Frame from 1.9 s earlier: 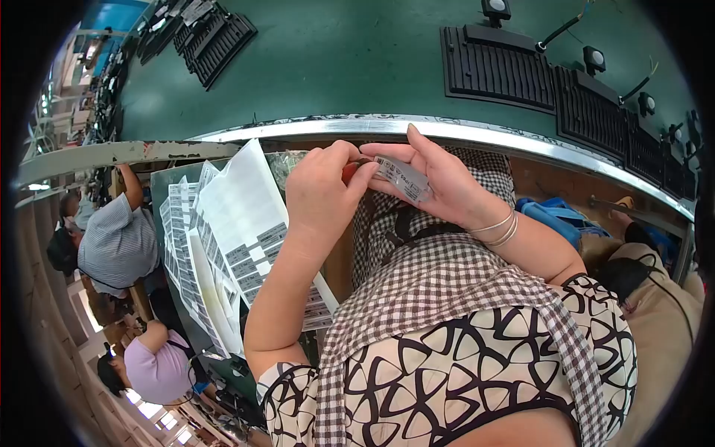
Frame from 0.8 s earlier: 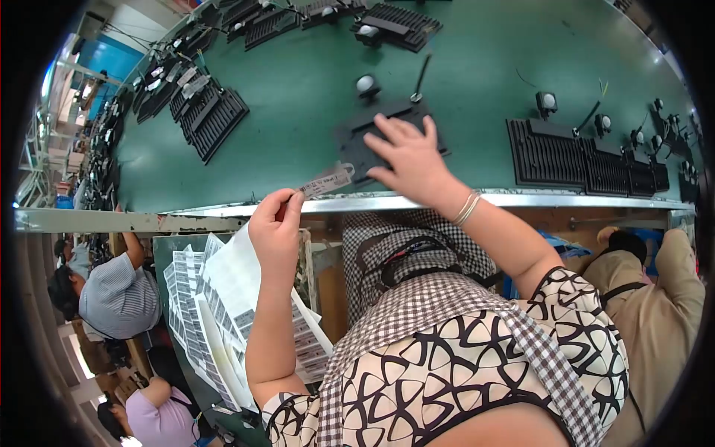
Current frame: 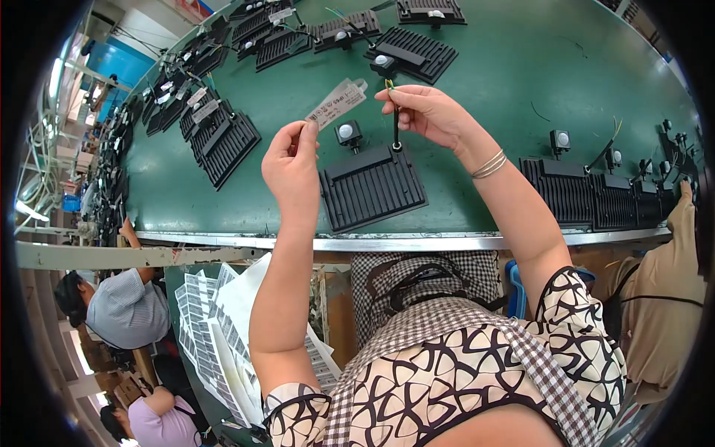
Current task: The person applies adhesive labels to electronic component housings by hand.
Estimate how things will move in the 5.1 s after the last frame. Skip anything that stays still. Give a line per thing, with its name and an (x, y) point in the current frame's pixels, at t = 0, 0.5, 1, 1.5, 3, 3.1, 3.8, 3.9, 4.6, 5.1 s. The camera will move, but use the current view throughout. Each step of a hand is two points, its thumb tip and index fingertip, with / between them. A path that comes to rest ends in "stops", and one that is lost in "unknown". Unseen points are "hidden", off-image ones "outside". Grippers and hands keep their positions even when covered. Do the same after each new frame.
black floodlight housing with sensor: (372, 188) (379, 181) (386, 183) (383, 187) (381, 182) (376, 175) (199, 134) (194, 131) (169, 115) (169, 115)
black floodlight housing with sensor: (227, 149) (227, 149) (227, 149) (227, 149) (227, 149) (227, 149) (227, 149) (227, 149) (187, 195) (175, 183)
black floodlight housing with sensor: (430, 10) (430, 10) (430, 10) (430, 10) (430, 10) (430, 10) (430, 10) (430, 10) (400, 10) (315, 32)
gray printed adhesive label: (336, 104) (354, 94) (383, 119) (369, 133) (375, 123) (369, 118) hidden hidden hidden hidden
left hand: (311, 123)/(313, 123) (328, 111)/(328, 114) (358, 124)/(352, 127) (344, 141)/(338, 142) (387, 219)/(372, 190) (383, 215)/(374, 177) (206, 146)/(198, 147) (223, 135)/(219, 132) (218, 185)/(196, 193) (190, 181)/(179, 182)
right hand: (390, 94)/(377, 97) (383, 95)/(375, 101) (397, 130)/(391, 125) (383, 146)/(381, 119) (390, 152)/(397, 122) (399, 160)/(408, 129) (398, 181)/(390, 165) (399, 161)/(395, 139) (340, 43)/(355, 23) (256, 75)/(273, 51)

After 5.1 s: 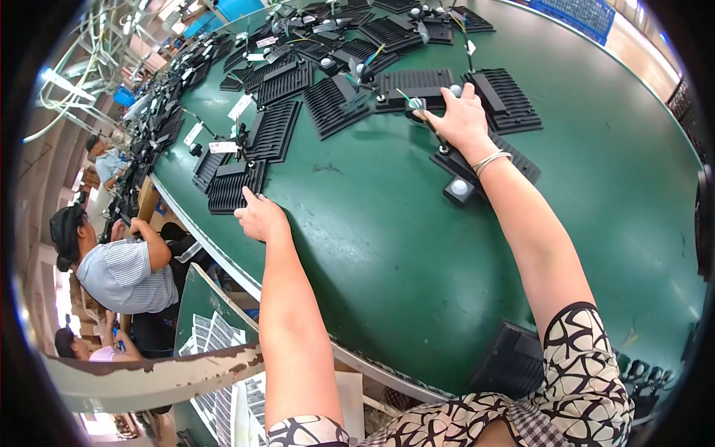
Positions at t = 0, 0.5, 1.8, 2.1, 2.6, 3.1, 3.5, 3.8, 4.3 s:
black floodlight housing with sensor: (237, 188) (229, 176) hidden hidden hidden hidden hidden hidden hidden
black floodlight housing with sensor: (504, 101) (469, 91) hidden hidden hidden hidden hidden hidden hidden
gray printed adhesive label: hidden hidden (281, 420) (281, 420) (281, 420) (279, 420) outside outside outside
small red-handled blade tool: hidden hidden (264, 419) (267, 418) (266, 418) (264, 421) outside outside outside
left hand: (259, 197)/(244, 190) (255, 192)/(238, 186) (266, 421)/(261, 417) (267, 420)/(263, 420) (267, 421)/(262, 419) (270, 421)/(263, 419) outside outside outside
right hand: (416, 114)/(447, 93) (395, 108)/(417, 74) outside/(283, 434) outside/(282, 433) unknown

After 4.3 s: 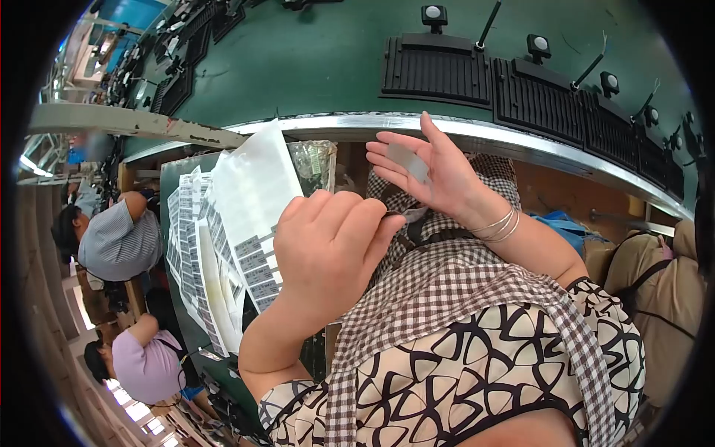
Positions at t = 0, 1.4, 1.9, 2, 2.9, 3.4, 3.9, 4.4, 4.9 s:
black floodlight housing with sensor: (436, 70) (436, 70) (436, 70) (436, 70) (439, 74) (448, 72) (451, 75) (446, 81) (437, 80)
gray printed adhesive label: (409, 173) (412, 184) (396, 144) (389, 131) (437, 5) outside (475, 8) (468, 21) (451, 21)
small red-handled blade tool: (390, 213) (368, 172) (346, 160) (340, 150) hidden hidden hidden hidden hidden
left hand: (387, 218)/(373, 215) (382, 169)/(369, 166) (364, 149)/(354, 152) (355, 140)/(347, 145) (398, 9)/(393, 18) outside (453, 5)/(442, 8) (447, 15)/(435, 17) (429, 14)/(419, 17)
right hand: (427, 112)/(379, 138) (421, 133)/(374, 159) (464, 101)/(436, 103) (492, 75)/(478, 67) outside outside (494, 12)/(500, 7) (486, 35)/(483, 19) (472, 23)/(468, 23)

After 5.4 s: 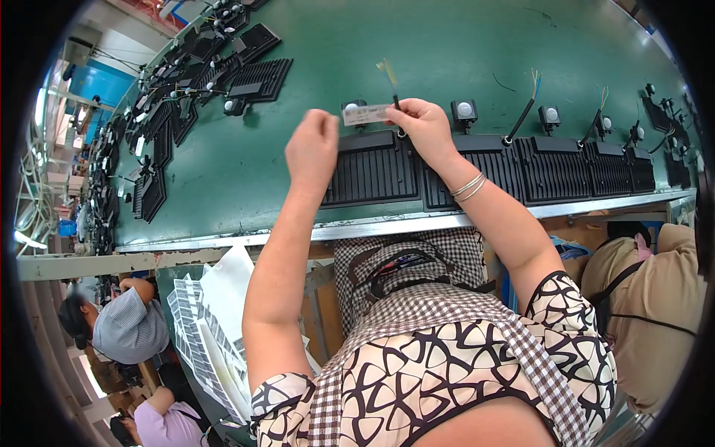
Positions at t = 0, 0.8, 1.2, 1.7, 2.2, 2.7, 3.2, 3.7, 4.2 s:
black floodlight housing with sensor: (372, 170) (191, 172) hidden hidden hidden hidden hidden hidden hidden
gray printed adhesive label: (366, 114) (169, 152) hidden hidden hidden hidden hidden hidden hidden
gray printed adhesive label: hidden hidden (245, 336) (245, 336) (245, 336) (247, 338) (262, 331) (350, 309) (356, 276)
small red-handled blade tool: hidden hidden (221, 333) (231, 344) (231, 345) (229, 352) (226, 364) (320, 320) (328, 316)
left hand: (325, 117)/(319, 123) (180, 202)/(180, 205) (220, 336)/(219, 330) (231, 346)/(229, 348) (231, 347)/(230, 350) (244, 348)/(238, 354) (239, 353)/(230, 357) (328, 320)/(313, 325) (335, 315)/(319, 320)
right hand: (388, 112)/(385, 111) (336, 200)/(329, 192) (267, 350)/(241, 338) (271, 356)/(244, 338) (271, 354)/(245, 337) (243, 342)/(241, 322) (252, 221)/(248, 229) (345, 226)/(317, 250) (359, 227)/(325, 251)

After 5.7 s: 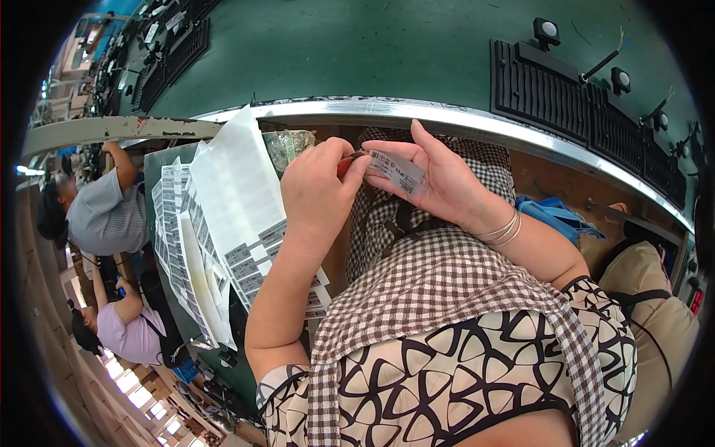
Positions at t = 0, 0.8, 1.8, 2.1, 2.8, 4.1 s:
black floodlight housing with sensor: (538, 84) (541, 89) (421, 52) (428, 50) (435, 46) (431, 58)
gray printed adhesive label: (394, 171) (384, 109) outside outside outside outside
small red-handled blade tool: (347, 163) (325, 133) (313, 2) outside outside hidden
left hand: (365, 159)/(346, 160) (346, 121)/(341, 125) outside outside outside outside
right hand: (415, 120)/(363, 148) (494, 102)/(501, 67) outside outside outside outside

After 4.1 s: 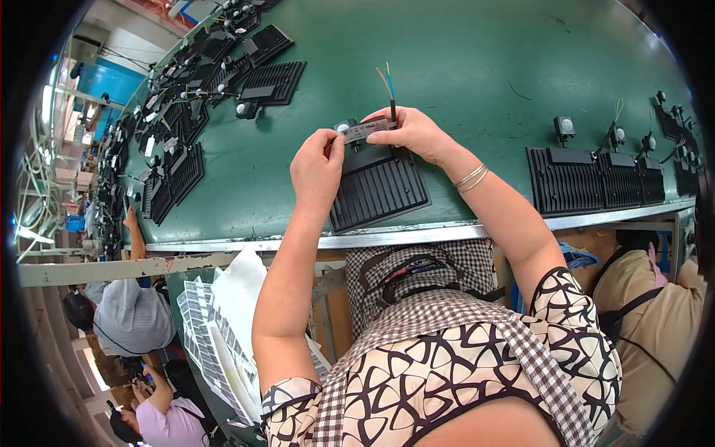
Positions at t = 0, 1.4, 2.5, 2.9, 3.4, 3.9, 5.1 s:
black floodlight housing with sensor: (378, 188) (253, 167) hidden hidden hidden (215, 194) (215, 194)
gray printed adhesive label: (369, 129) (268, 126) hidden hidden hidden hidden hidden
gray printed adhesive label: hidden hidden (256, 359) (257, 358) (288, 388) (337, 319) (369, 288)
small red-handled blade tool: hidden hidden (249, 359) (249, 360) (254, 392) hidden (332, 293)
left hand: (340, 138)/(336, 142) (262, 191)/(243, 182) (250, 360)/(248, 362) (252, 358)/(249, 362) (265, 384)/(258, 386) (337, 324)/(326, 329) (345, 287)/(334, 287)
right hand: (367, 138)/(366, 126) (399, 169)/(393, 160) (285, 371)/(258, 356) (273, 369)/(255, 351) (234, 294)/(237, 291) (369, 223)/(344, 240) (378, 244)/(345, 266)

